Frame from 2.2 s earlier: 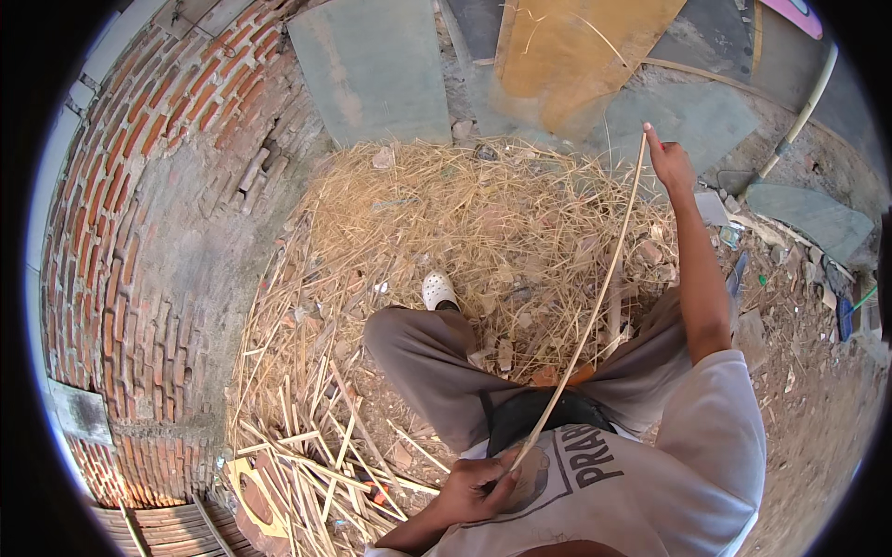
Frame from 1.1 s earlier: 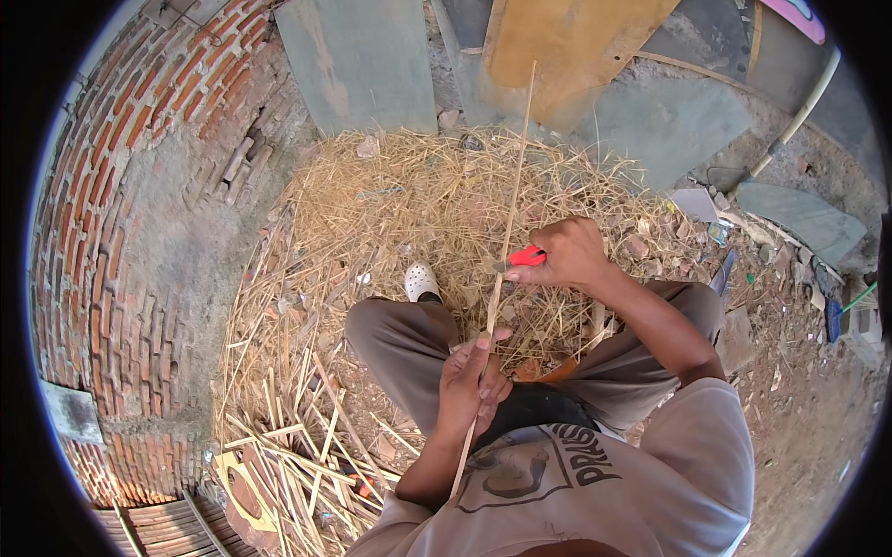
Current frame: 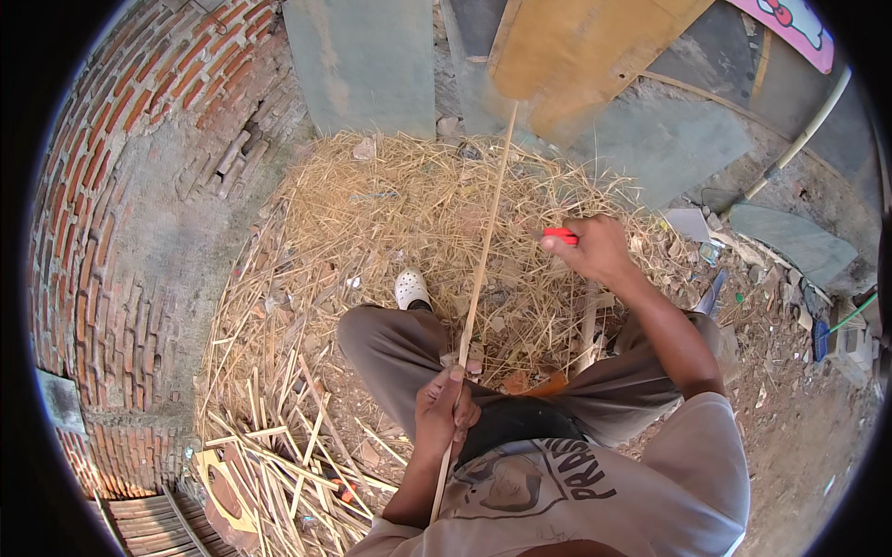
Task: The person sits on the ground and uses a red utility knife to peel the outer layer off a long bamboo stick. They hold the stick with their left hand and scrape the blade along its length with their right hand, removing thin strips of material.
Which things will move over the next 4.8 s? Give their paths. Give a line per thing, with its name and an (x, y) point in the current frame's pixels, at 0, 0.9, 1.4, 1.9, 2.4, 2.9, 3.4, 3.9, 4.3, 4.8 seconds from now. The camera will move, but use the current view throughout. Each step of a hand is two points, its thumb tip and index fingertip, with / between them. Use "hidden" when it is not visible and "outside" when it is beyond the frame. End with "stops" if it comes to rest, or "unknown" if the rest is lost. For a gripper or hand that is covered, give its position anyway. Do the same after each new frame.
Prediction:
long bamboo stick: (472, 309) (491, 295) (507, 305) (551, 331) (498, 291) (503, 294) (527, 313) (506, 295) (527, 304) (559, 330)
red utility knife: (559, 237) (526, 275) (547, 235) (538, 265) (526, 299) (551, 236) (585, 195) (540, 258) (584, 195) (568, 222)
left hand: (453, 372)/(478, 366) (473, 359)/(496, 351) (481, 379)/(503, 368) (494, 432)/(515, 420) (476, 364)/(497, 353) (482, 370)/(501, 356) (495, 393)/(512, 376) (482, 375)/(503, 361) (491, 391)/(511, 376) (492, 449)/(511, 433)
right hand: (548, 236)/(581, 244) (513, 284)/(548, 268) (528, 244)/(563, 243) (637, 135)/(648, 175) (510, 317)/(550, 293) (529, 254)/(570, 249) (556, 207)/(591, 221) (520, 283)/(564, 262) (558, 203)/(590, 211) (643, 133)/(651, 170)

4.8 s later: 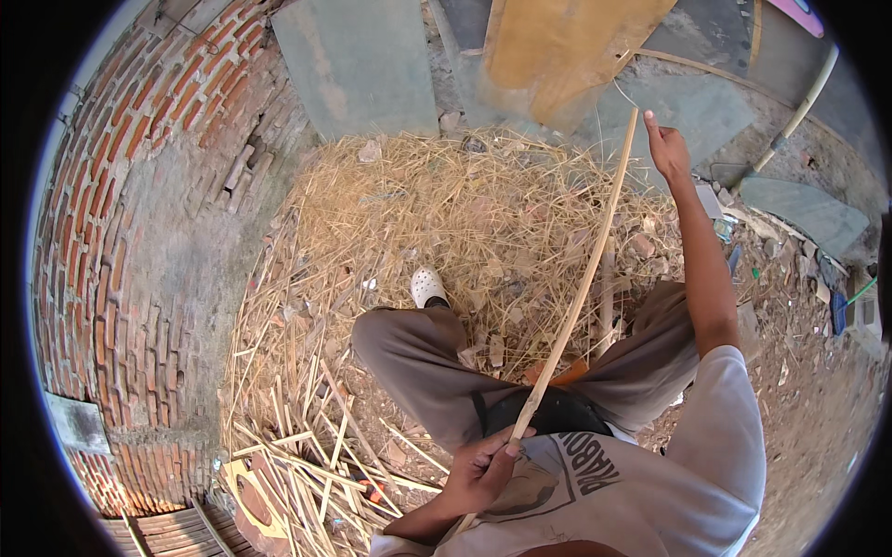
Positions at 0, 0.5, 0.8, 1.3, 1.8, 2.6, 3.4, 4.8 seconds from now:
long bamboo stick: (571, 317) (515, 289) (534, 287) (547, 303) (538, 309) (552, 294) (502, 279) (529, 302)
red utility knife: (572, 207) (555, 240) (588, 167) (608, 144) (613, 138) (619, 129) (525, 295) (576, 172)
left hand: (511, 441)/(529, 425) (489, 401)/(505, 378) (499, 405)/(514, 382) (506, 427)/(524, 406) (503, 429)/(518, 407) (508, 426)/(521, 403) (492, 366)/(501, 343) (510, 401)/(515, 374)
right hand: (641, 111)/(653, 148) (533, 272)/(572, 245) (557, 187)/(589, 191) (588, 142)/(615, 160) (627, 115)/(642, 154) (593, 121)/(617, 149) (511, 309)/(553, 279) (556, 174)/(590, 190)

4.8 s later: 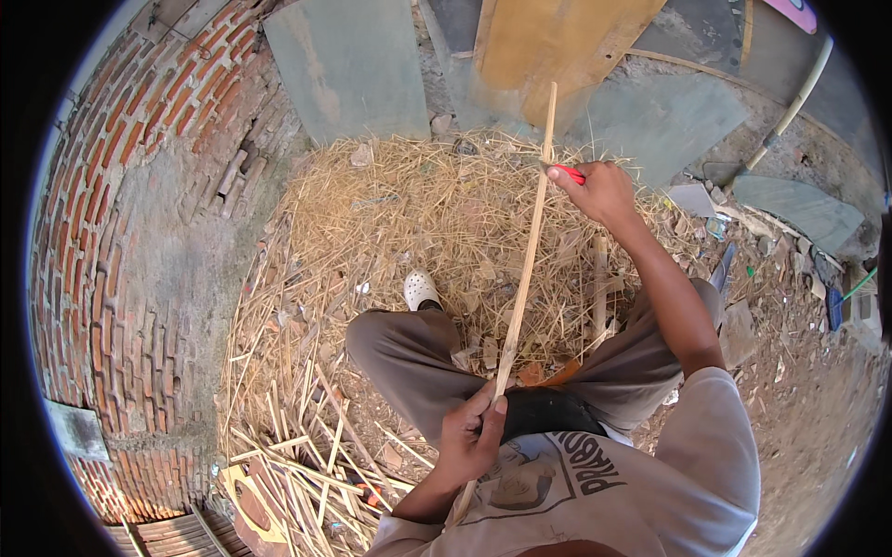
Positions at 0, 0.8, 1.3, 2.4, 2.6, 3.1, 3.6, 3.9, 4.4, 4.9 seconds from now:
long bamboo stick: (520, 304) (484, 304) (501, 287) (506, 291) (510, 301) (546, 316) (488, 282) (494, 283) (493, 282) (516, 287)
red utility knife: (567, 173) (615, 135) (528, 247) (541, 214) (543, 216) (612, 125) (519, 289) (521, 266) (515, 304) (553, 198)
left hand: (501, 402)/(506, 375) (476, 425)/(478, 397) (493, 379)/(488, 352) (495, 400)/(493, 365) (496, 408)/(493, 373) (498, 450)/(505, 421) (476, 374)/(481, 346) (484, 366)/(494, 342) (489, 360)/(491, 332) (502, 374)/(505, 345)
right hand: (547, 175)/(581, 190) (592, 129)/(617, 163) (508, 273)/(548, 258) (519, 231)/(559, 228) (518, 244)/(558, 231) (594, 116)/(619, 144) (504, 309)/(544, 283) (504, 286)/(546, 266) (499, 320)/(542, 289) (522, 232)/(564, 224)

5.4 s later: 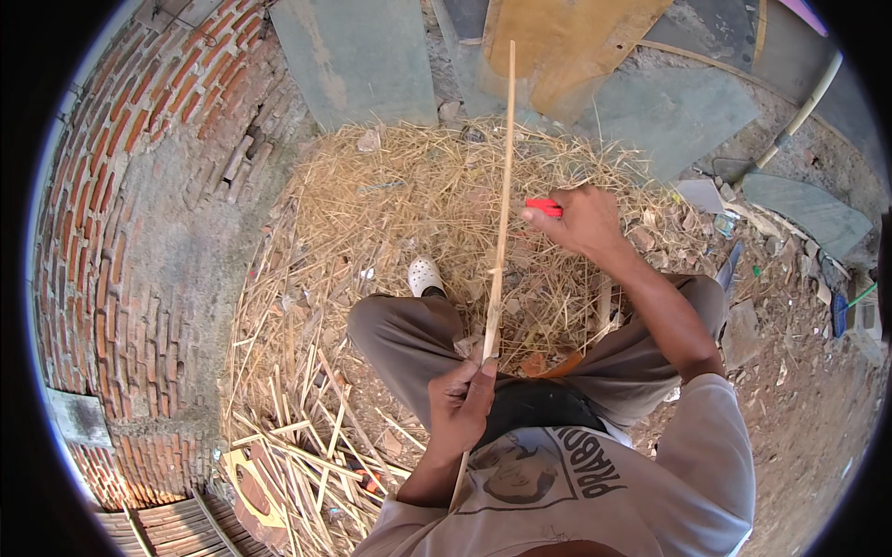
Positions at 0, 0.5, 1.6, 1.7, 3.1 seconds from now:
red utility knife: (542, 207) (540, 267) (537, 227) (525, 251) (538, 220)
left hand: (498, 374)/(500, 343) (489, 344)/(489, 314) (500, 356)/(499, 327) (497, 352)/(496, 322) (498, 378)/(500, 351)
right hand: (513, 239)/(559, 230) (516, 282)/(554, 259) (512, 258)/(557, 244) (505, 278)/(550, 258) (517, 231)/(552, 226)

